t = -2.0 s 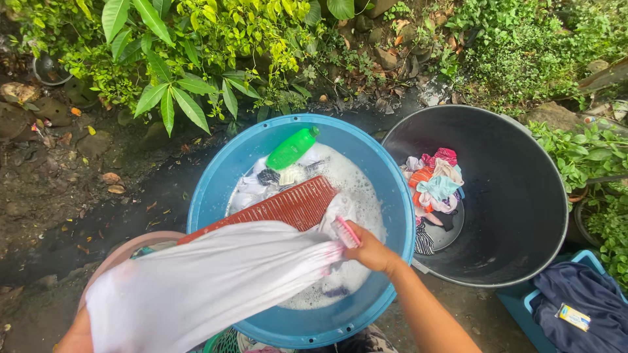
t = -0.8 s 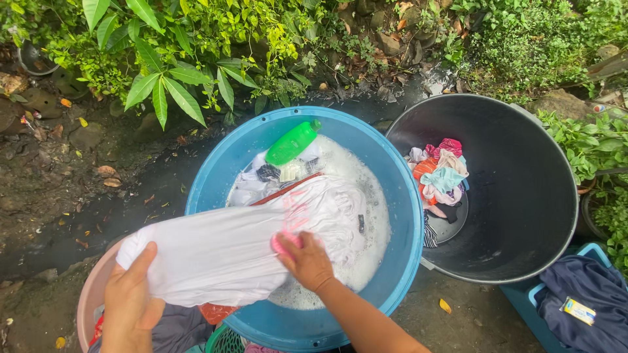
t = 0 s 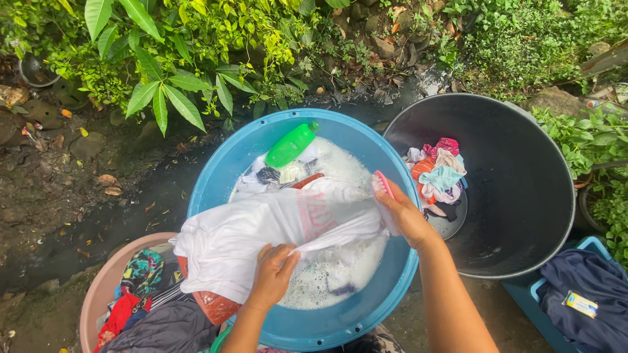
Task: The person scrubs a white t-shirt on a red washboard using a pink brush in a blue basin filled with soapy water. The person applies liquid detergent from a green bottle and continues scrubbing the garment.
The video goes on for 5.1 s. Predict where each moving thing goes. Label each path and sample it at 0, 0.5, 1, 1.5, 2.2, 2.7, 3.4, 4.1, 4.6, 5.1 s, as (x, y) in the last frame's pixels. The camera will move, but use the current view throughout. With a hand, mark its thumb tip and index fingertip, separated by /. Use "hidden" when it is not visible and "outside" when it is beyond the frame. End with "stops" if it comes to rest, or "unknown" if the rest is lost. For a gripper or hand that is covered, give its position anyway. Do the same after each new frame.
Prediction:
white t-shirt with pink print: (280, 227) (272, 227) (273, 229) (274, 228) (259, 236) (274, 226) (271, 234) (268, 234) (271, 233) (264, 233)
pink scrub brush: (384, 191) (247, 248) (237, 271) (252, 262) (371, 210) (230, 263) (347, 204) (368, 198) (306, 217) (297, 216)
left hand: (295, 256)/(295, 256) (225, 274)/(219, 271) (230, 275)/(223, 276) (231, 276)/(224, 277) (296, 219)/(296, 206) (243, 271)/(240, 260) (250, 270)/(245, 261) (239, 272)/(235, 260) (245, 281)/(238, 275) (247, 281)/(239, 276)
right hand: (376, 195)/(374, 180) (248, 261)/(240, 241) (246, 273)/(238, 253) (261, 261)/(252, 241) (369, 216)/(374, 208) (238, 267)/(235, 240) (343, 202)/(346, 196) (369, 184)/(362, 182) (301, 231)/(307, 207) (294, 230)/(295, 210)

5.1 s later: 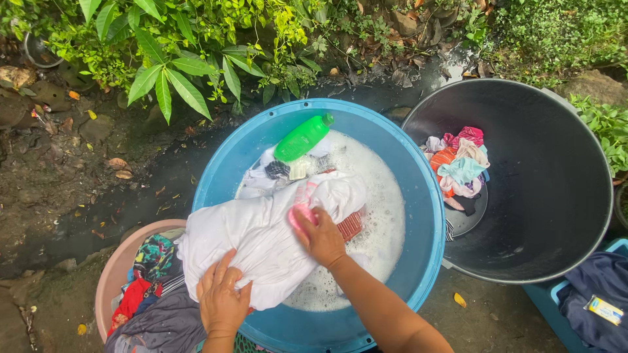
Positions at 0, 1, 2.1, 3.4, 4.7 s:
white t-shirt with pink print: (267, 235) (267, 234) (272, 240) (277, 220) (278, 239)
pink scrub brush: (301, 218) (313, 203) (326, 181) (261, 241) (334, 231)
left hand: (250, 286)/(241, 281) (250, 285)/(240, 282) (253, 287)/(243, 281) (251, 290)/(241, 284) (196, 255)/(187, 262)
right hand: (298, 232)/(299, 211) (311, 219)/(308, 201) (316, 194)/(326, 169) (266, 253)/(257, 228) (331, 248)/(327, 212)

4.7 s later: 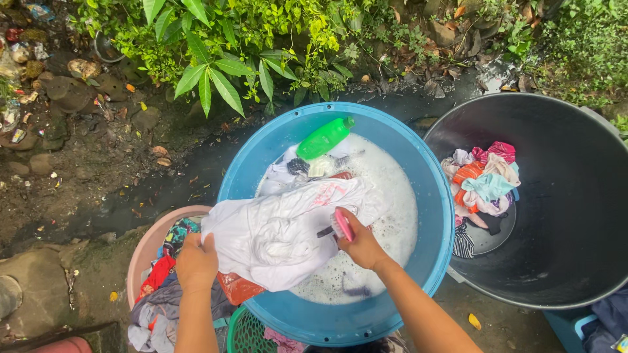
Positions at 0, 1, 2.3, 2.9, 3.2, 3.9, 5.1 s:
white t-shirt with pink print: (289, 227) (337, 185) (322, 221) (327, 214) (320, 228) (303, 230) (285, 224)
pink scrub brush: (342, 226) (401, 255) (354, 173) (371, 195) (228, 257) (392, 191) (392, 191)
green detergent bottle: (325, 138) (325, 138) (325, 138) (325, 138) (325, 138) (325, 138) (358, 243)
red washboard: (240, 286) (240, 286) (240, 286) (240, 286) (240, 286) (240, 286) (205, 309)
left hand: (213, 233)/(205, 239) (265, 205)/(265, 173) (232, 266)/(225, 256) (275, 211)/(273, 209) (206, 251)/(199, 261) (203, 238)/(214, 237) (231, 241)/(215, 229)
right hand: (339, 241)/(338, 206) (396, 275)/(384, 235) (340, 181)/(349, 164) (357, 199)/(366, 186) (239, 270)/(233, 248) (355, 173)/(367, 156) (361, 252)/(354, 222)

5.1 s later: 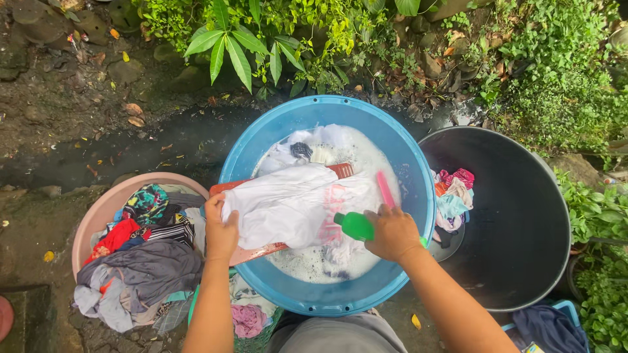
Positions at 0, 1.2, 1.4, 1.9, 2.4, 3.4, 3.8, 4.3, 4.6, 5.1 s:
white t-shirt with pink print: (291, 206) (304, 211) (303, 213) (299, 213) (306, 214) (285, 219) (300, 213) (298, 209) (320, 214) (303, 224)
pink scrub brush: (385, 190) (385, 190) (385, 190) (385, 190) (385, 190) (385, 190) (385, 194) (385, 198) (385, 200) (333, 214)
green detergent bottle: (368, 228) (413, 242) (408, 237) (391, 240) (415, 233) (333, 216) (371, 175) (370, 135) (378, 137) (378, 137)
red washboard: (257, 250) (262, 258) (264, 261) (265, 258) (269, 258) (263, 257) (260, 258) (265, 246) (278, 186) (278, 186)
left hand: (236, 214)/(223, 199) (239, 214)/(234, 202) (239, 216)/(231, 204) (238, 223)/(230, 210) (239, 223)/(233, 212) (237, 222)/(231, 210) (236, 226)/(230, 214) (232, 230)/(225, 218) (244, 243)/(251, 240) (250, 235)/(237, 242)
right hand: (366, 239)/(363, 211) (403, 246)/(409, 225) (397, 244)/(407, 222) (383, 250)/(393, 220) (405, 231)/(401, 212) (333, 217)/(320, 191) (365, 187)/(376, 166) (367, 170)/(383, 155) (375, 208)/(390, 199) (320, 216)/(336, 206)

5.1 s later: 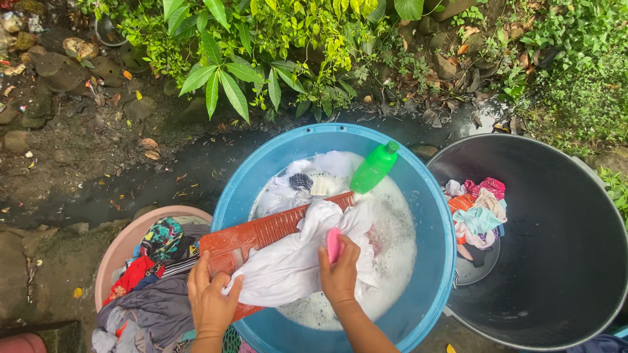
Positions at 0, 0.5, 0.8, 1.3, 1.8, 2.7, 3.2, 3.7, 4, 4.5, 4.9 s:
white t-shirt with pink print: (299, 260) (293, 253) (317, 237) (311, 249) (308, 246) (325, 243) (310, 248) (305, 251) (305, 251) (307, 253) (328, 241)
pink scrub brush: (334, 244) (328, 200) (256, 261) (373, 198) (376, 205) (367, 191) (363, 202) (321, 229) (328, 230) (330, 211) (274, 258)
green detergent bottle: (374, 168) (374, 168) (374, 168) (374, 168) (333, 142) (319, 149) stops
left hand: (241, 277)/(227, 285) (230, 277)/(220, 281) (229, 277)/(221, 282) (236, 277)/(225, 283) (238, 277)/(227, 283) (291, 277)/(291, 264) (285, 273)/(278, 260) (260, 286)/(250, 281) (251, 285)/(241, 289) stops
right hand: (318, 250)/(336, 237) (321, 201)/(332, 191) (263, 267)/(260, 244) (376, 186)/(397, 173) (323, 148)/(351, 136) (368, 203)/(386, 197) (359, 219)/(374, 203) (318, 245)/(326, 222) (317, 248)/(315, 229) (319, 225)/(318, 208) (278, 268)/(272, 248)

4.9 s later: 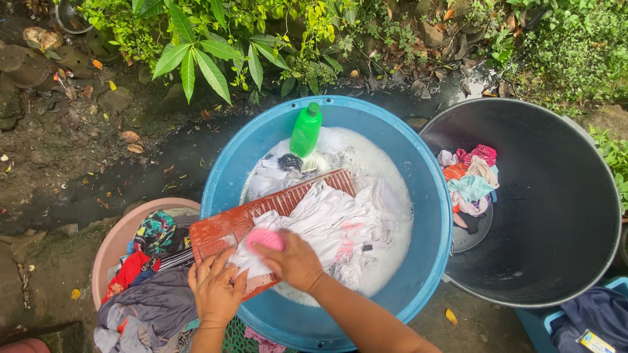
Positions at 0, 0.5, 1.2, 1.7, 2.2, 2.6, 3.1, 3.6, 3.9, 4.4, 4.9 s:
white t-shirt with pink print: (319, 221) (315, 220) (303, 227) (385, 253) (463, 262) (340, 225) (315, 232) (317, 234) (359, 245) (464, 242) (328, 214)
pink scrub brush: (265, 241) (298, 239) (376, 187) (556, 352) (311, 243) (275, 227) (320, 186) (356, 188) (425, 233) (291, 250) (236, 257)
left hand: (245, 273)/(237, 271) (244, 270)/(235, 274) (257, 258)/(249, 254) (358, 271)/(358, 240) (266, 265)/(268, 255) (252, 271)/(242, 259) (244, 270)/(235, 267) (270, 253)/(263, 243) (341, 276)/(344, 258) (284, 292)/(274, 276) (228, 268)/(219, 268)
right hand: (271, 251)/(263, 232) (299, 252)/(294, 233) (365, 189)/(378, 172) (580, 308)/(480, 236) outside (282, 237)/(284, 215) (322, 202)/(325, 184) (354, 196)/(355, 181) (446, 239)/(400, 199) outside (254, 259)/(250, 235)

